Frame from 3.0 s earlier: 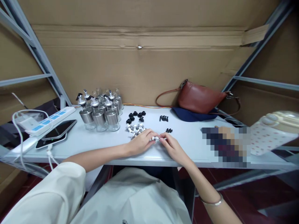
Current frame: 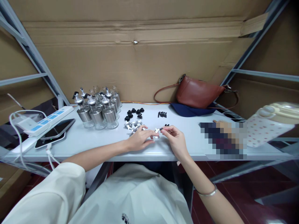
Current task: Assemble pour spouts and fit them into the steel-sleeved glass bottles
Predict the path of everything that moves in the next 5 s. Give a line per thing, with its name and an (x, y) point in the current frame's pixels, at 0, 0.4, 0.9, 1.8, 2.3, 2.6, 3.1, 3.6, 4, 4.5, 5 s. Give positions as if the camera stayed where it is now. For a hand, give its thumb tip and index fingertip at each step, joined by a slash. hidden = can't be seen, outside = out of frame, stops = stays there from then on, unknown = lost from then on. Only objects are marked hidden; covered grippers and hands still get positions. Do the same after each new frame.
silver pour spout: (156, 131) (157, 132) (157, 132) (158, 133) (158, 133) (158, 133) (157, 135) (159, 138) (163, 132) (163, 132) (161, 128)
black rubber stopper: (127, 118) (127, 118) (127, 118) (127, 118) (127, 118) (127, 118) (127, 118) (127, 118) (127, 118) (129, 118) (146, 124)
left hand: (154, 142)/(158, 137) (155, 142)/(159, 137) (155, 143)/(159, 138) (155, 144)/(160, 139) (155, 144)/(160, 139) (155, 143)/(160, 139) (156, 147)/(161, 141) (156, 149)/(162, 143) (127, 111)/(130, 112) (124, 116)/(128, 117) (145, 119)/(143, 123)
right hand: (161, 130)/(163, 131) (161, 131)/(163, 131) (162, 129)/(158, 127) (163, 131)/(157, 131) (163, 132)/(158, 132) (163, 132)/(159, 134) (161, 134)/(159, 138) (159, 134)/(163, 143) (166, 129)/(163, 133) (166, 129)/(163, 133) (163, 133)/(163, 130)

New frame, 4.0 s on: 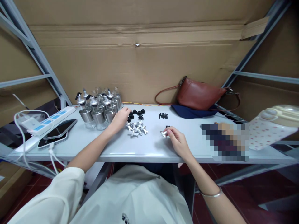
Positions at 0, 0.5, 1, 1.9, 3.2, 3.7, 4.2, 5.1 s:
silver pour spout: (164, 133) (164, 133) (162, 130) (157, 134) (157, 135) (158, 133) (158, 133) (153, 136)
black rubber stopper: (129, 119) (130, 119) (148, 125) (151, 132) (153, 135) (156, 133) (156, 134) (153, 139)
left hand: (128, 112)/(131, 113) (126, 117)/(129, 118) (146, 120)/(144, 124) (151, 128)/(148, 130) (153, 140)/(149, 135) (154, 136)/(151, 134) (154, 136)/(152, 134) (153, 144)/(152, 135)
right hand: (167, 130)/(164, 134) (167, 130)/(164, 134) (164, 134)/(164, 131) (160, 136)/(158, 135) (159, 135)/(156, 134) (157, 136)/(156, 131) (157, 137)/(155, 131) (155, 143)/(151, 136)

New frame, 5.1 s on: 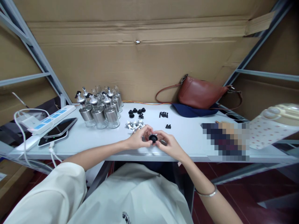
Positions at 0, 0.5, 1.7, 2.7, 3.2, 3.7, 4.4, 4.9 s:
silver pour spout: (154, 135) (153, 138) (153, 133) (153, 130) stops
black spout lever cap: (160, 114) (160, 114) (160, 114) (160, 114) (160, 114) (158, 116) (157, 134) (158, 135)
left hand: (153, 143)/(152, 134) (152, 146)/(151, 136) (153, 140)/(150, 131) (155, 141)/(159, 134) (154, 139)/(158, 133) stops
right hand: (156, 142)/(151, 135) (156, 145)/(152, 140) (154, 141)/(153, 135) (155, 138)/(156, 136) (164, 118)/(161, 117) (160, 121)/(158, 121) (159, 135)/(161, 136) (159, 135)/(160, 137)

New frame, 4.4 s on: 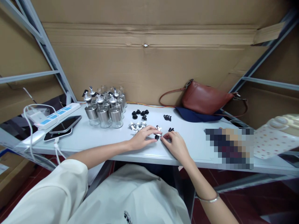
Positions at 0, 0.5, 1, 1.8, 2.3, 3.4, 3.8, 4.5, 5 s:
silver pour spout: (158, 131) (158, 131) (161, 134) (161, 134) (161, 134) (161, 134) (159, 134) (169, 130) (169, 132)
black rubber stopper: (157, 137) (157, 137) (159, 140) (159, 139) (160, 139) (159, 139) (158, 139) (165, 133) (166, 136)
black spout lever cap: (161, 137) (162, 138) (163, 130) (164, 129) (164, 130) (163, 128) (161, 128) (174, 125) (176, 126)
left hand: (157, 141)/(162, 134) (157, 140)/(163, 134) (159, 145)/(166, 139) (159, 143)/(165, 137) (159, 144)/(165, 136) (159, 143)/(161, 134) (158, 142)/(160, 135) (115, 82)/(118, 77) (119, 93)/(113, 89)
right hand: (162, 138)/(164, 139) (163, 137)/(163, 140) (168, 133)/(167, 131) (167, 135)/(164, 136) (167, 136)/(165, 136) (163, 138)/(166, 136) (159, 142)/(160, 137) (166, 136)/(163, 130) (165, 137)/(165, 132)

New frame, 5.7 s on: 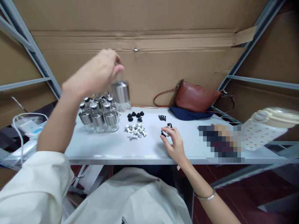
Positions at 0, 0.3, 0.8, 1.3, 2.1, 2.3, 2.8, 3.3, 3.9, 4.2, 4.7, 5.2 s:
silver pour spout: (166, 130) (168, 129) (164, 118) (153, 116) (152, 116) (152, 116) (152, 118) (152, 118) (150, 122) (150, 123) (124, 124) (92, 112)
black rubber stopper: (164, 134) (165, 134) (160, 125) (152, 122) (151, 124) (151, 125) (151, 125) (151, 124) hidden hidden hidden hidden
black spout lever cap: (170, 125) (171, 125) (168, 111) (155, 109) (152, 110) (152, 110) (152, 110) (152, 111) (150, 114) (151, 116) (121, 117) (88, 107)
steel-sleeved glass bottle: (121, 93) (148, 138) (149, 140) (148, 143) (148, 142) (148, 143) (148, 143) (148, 143) (148, 143) (148, 143) (126, 144) (98, 128)
left hand: (123, 69)/(119, 66) (153, 123)/(151, 118) (154, 132)/(150, 116) (153, 134)/(148, 114) (154, 133)/(150, 120) (154, 134)/(149, 120) (153, 134)/(148, 122) (154, 134)/(147, 123) (153, 132)/(146, 126) (152, 134)/(146, 127) (126, 131)/(121, 126) (104, 127)/(89, 113)
right hand: (163, 135)/(161, 130) (164, 136)/(162, 129) (157, 127)/(156, 117) (148, 128)/(147, 110) (153, 129)/(149, 118) (153, 129)/(149, 118) (152, 129)/(149, 120) (153, 129)/(149, 121) (153, 128)/(148, 126) (155, 129)/(146, 127) (152, 144)/(148, 130) (153, 156)/(146, 144)

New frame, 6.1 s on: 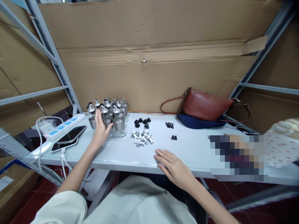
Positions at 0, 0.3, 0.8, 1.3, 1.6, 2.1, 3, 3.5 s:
silver pour spout: hidden hidden (154, 136) (163, 144) (165, 143) stops
small black spout tip: (176, 138) (176, 138) (176, 138) (176, 138) (176, 138) (176, 138) (170, 141) (171, 140)
left hand: (111, 123)/(100, 110) (146, 134)/(150, 129) (154, 139)/(159, 136) (167, 153)/(162, 147) (165, 154)/(170, 148) (164, 151)/(167, 146) (166, 155)/(167, 148) (166, 155)/(167, 147)
right hand: (159, 165)/(153, 157) (159, 156)/(155, 159) (161, 151)/(159, 152) (165, 146)/(164, 145) (168, 142)/(166, 144) (183, 140)/(180, 138) (171, 142)/(169, 141) (172, 141)/(172, 141)

